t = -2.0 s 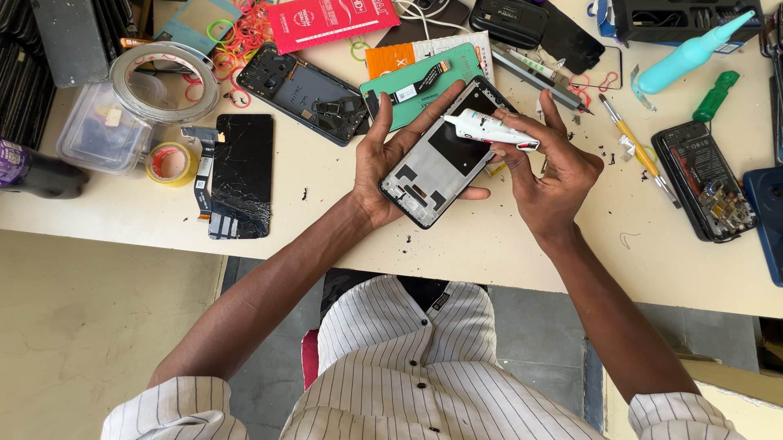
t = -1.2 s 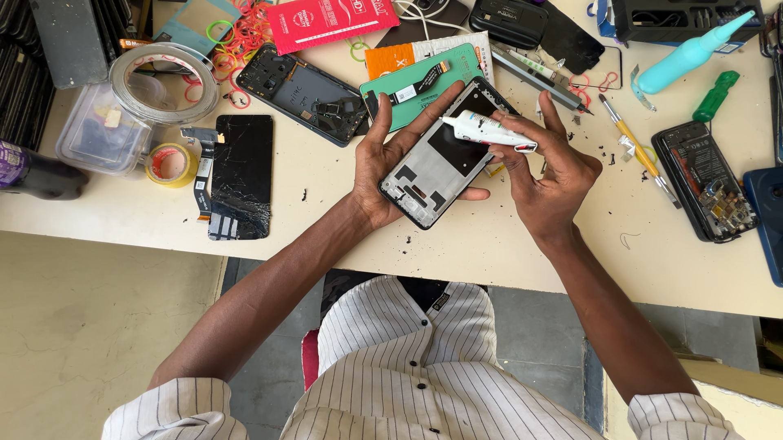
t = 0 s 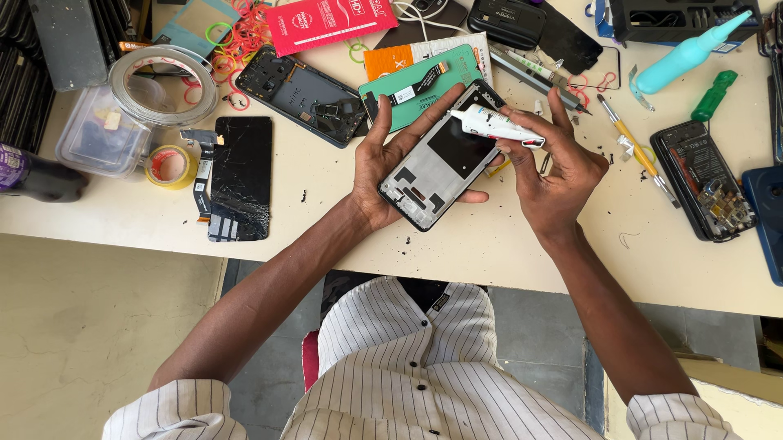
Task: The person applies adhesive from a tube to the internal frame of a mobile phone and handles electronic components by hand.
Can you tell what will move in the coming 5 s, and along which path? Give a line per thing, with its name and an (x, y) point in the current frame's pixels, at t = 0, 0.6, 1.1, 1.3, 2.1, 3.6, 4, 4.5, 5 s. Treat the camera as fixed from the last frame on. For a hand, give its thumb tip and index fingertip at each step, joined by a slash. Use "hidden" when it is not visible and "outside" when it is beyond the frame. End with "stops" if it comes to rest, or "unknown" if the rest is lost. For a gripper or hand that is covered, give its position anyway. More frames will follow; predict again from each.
white and red adhesive tube: (497, 126) (502, 125) (502, 125) (506, 123) (511, 120) (518, 116) (522, 115) (528, 112) (527, 112)
right hand: (501, 140)/(515, 115) (506, 137)/(519, 114) (508, 140)/(521, 116) (512, 136)/(525, 112) (518, 133)/(530, 110) (523, 129)/(538, 105) (527, 126)/(541, 103) stops

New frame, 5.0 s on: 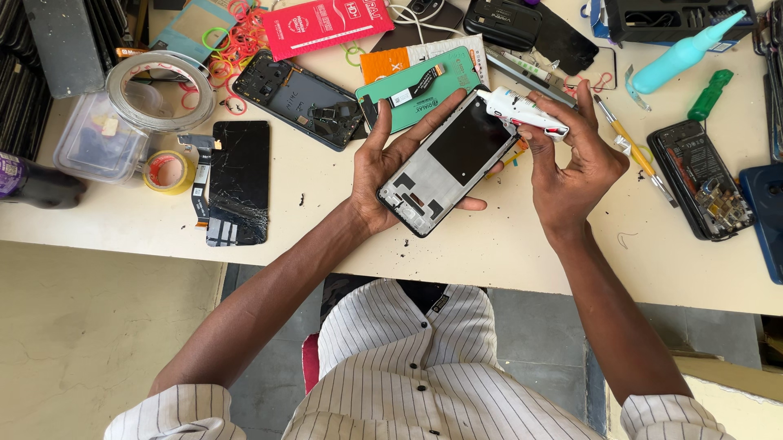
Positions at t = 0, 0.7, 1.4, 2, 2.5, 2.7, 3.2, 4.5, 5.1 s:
grey and black phone frame: (448, 161) (449, 161) (449, 161) (449, 161) (449, 162) (448, 160) (448, 160) (450, 173) (447, 177)
white and red adhesive tube: (522, 112) (526, 110) (526, 110) (525, 110) (526, 111) (528, 110) (529, 110) (464, 138) (438, 156)
left hand: (374, 98)/(463, 94) (374, 98)/(464, 96) (375, 98)/(464, 96) (374, 99)/(462, 96) (374, 99)/(463, 96) (373, 99)/(463, 95) (373, 97)/(463, 96) (388, 123)/(421, 103) (396, 129)/(437, 106)
right hand: (527, 127)/(542, 103) (529, 123)/(547, 100) (528, 124)/(548, 101) (529, 124)/(546, 103) (528, 126)/(546, 103) (530, 124)/(548, 103) (531, 124)/(550, 102) (469, 150)/(474, 114) (449, 168)/(449, 135)

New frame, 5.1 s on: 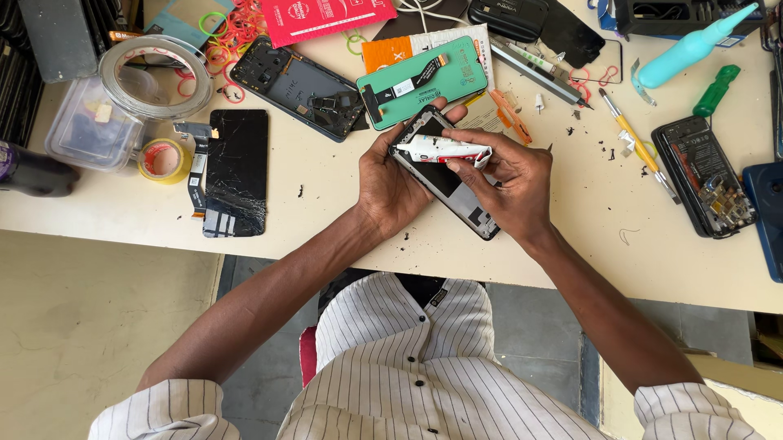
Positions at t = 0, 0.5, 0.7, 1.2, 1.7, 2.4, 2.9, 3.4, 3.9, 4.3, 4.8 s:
grey and black phone frame: (451, 172) (452, 172) (452, 172) (452, 173) (453, 172) (452, 173) (453, 172) (453, 172) (454, 174) (443, 173) (439, 186)
white and red adhesive tube: (444, 150) (443, 148) (443, 149) (447, 146) (448, 145) (447, 145) (452, 143) (449, 144) (511, 115) (511, 113) (530, 118)
left hand: (400, 122)/(443, 98) (399, 122)/(443, 99) (400, 122)/(443, 100) (401, 123)/(444, 100) (400, 122)/(445, 100) (400, 123)/(445, 101) (399, 122)/(444, 102) (399, 123)/(445, 103) (400, 119)/(444, 101) (396, 117)/(442, 103) (403, 115)/(452, 114)
right hand: (455, 162)/(456, 129) (455, 160)/(456, 129) (454, 162)/(457, 130) (459, 158)/(461, 128) (461, 158)/(461, 127) (459, 159)/(462, 128) (461, 155)/(464, 125) (459, 157)/(460, 124) (525, 118)/(524, 91) (503, 125)/(517, 111) (506, 125)/(550, 96)

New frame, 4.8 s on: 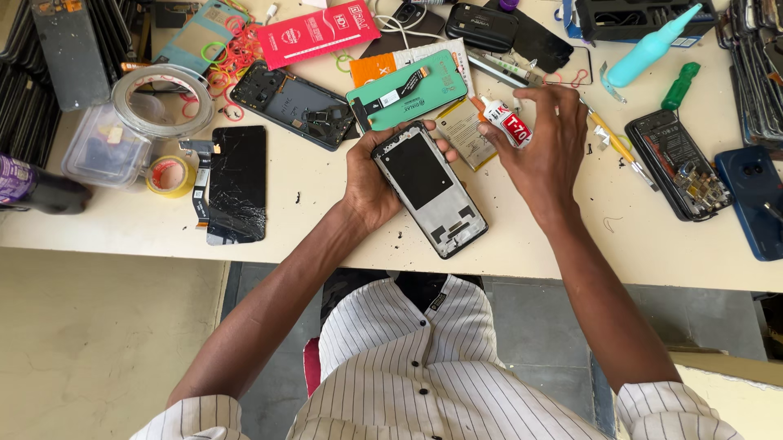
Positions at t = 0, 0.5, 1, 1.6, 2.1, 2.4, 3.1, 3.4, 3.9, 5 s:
grey and black phone frame: (428, 189) (425, 192) (429, 190) (421, 191) (418, 196) (418, 196) (415, 193) (415, 194) (415, 195) (414, 205)
white and red adhesive tube: (508, 123) (515, 129) (515, 129) (510, 124) (505, 126) (507, 129) (477, 124) stops
left hand: (391, 128)/(435, 124) (397, 121)/(436, 126) (389, 122)/(426, 118) (361, 111)/(422, 116) (366, 113)/(426, 123) (365, 114)/(425, 124) (361, 113)/(424, 120) (362, 115)/(424, 123) (362, 113)/(424, 124) (361, 125)/(424, 139)
right hand: (485, 131)/(522, 102) (471, 143)/(449, 155) (555, 140)/(552, 126) (529, 154)/(536, 144) (525, 160)/(534, 149) (520, 170)/(535, 169) (556, 121)/(551, 107) (543, 105)/(545, 89) (479, 118)/(480, 110) (448, 141)/(446, 130)

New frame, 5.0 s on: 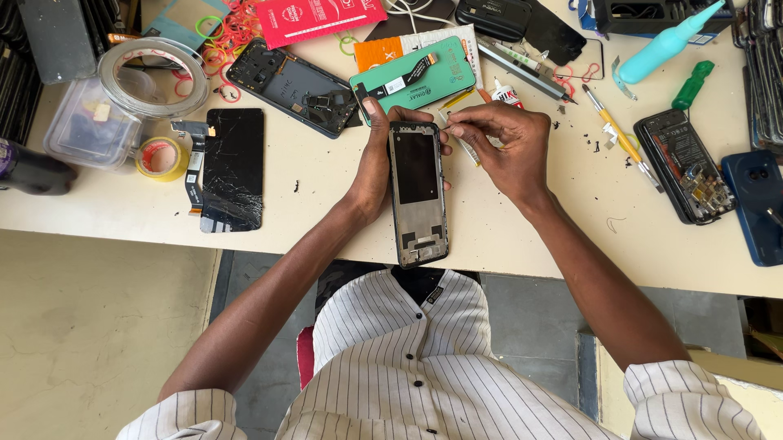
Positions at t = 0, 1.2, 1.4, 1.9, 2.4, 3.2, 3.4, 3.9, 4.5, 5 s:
left hand: (369, 106)/(431, 124) (368, 111)/(426, 127) (365, 110)/(424, 124) (367, 104)/(450, 123) stops
right hand: (457, 127)/(455, 116) (451, 166)/(444, 162) (462, 172)/(463, 167) (493, 118)/(491, 106) (468, 131)/(469, 117) (463, 135)/(465, 122) stops

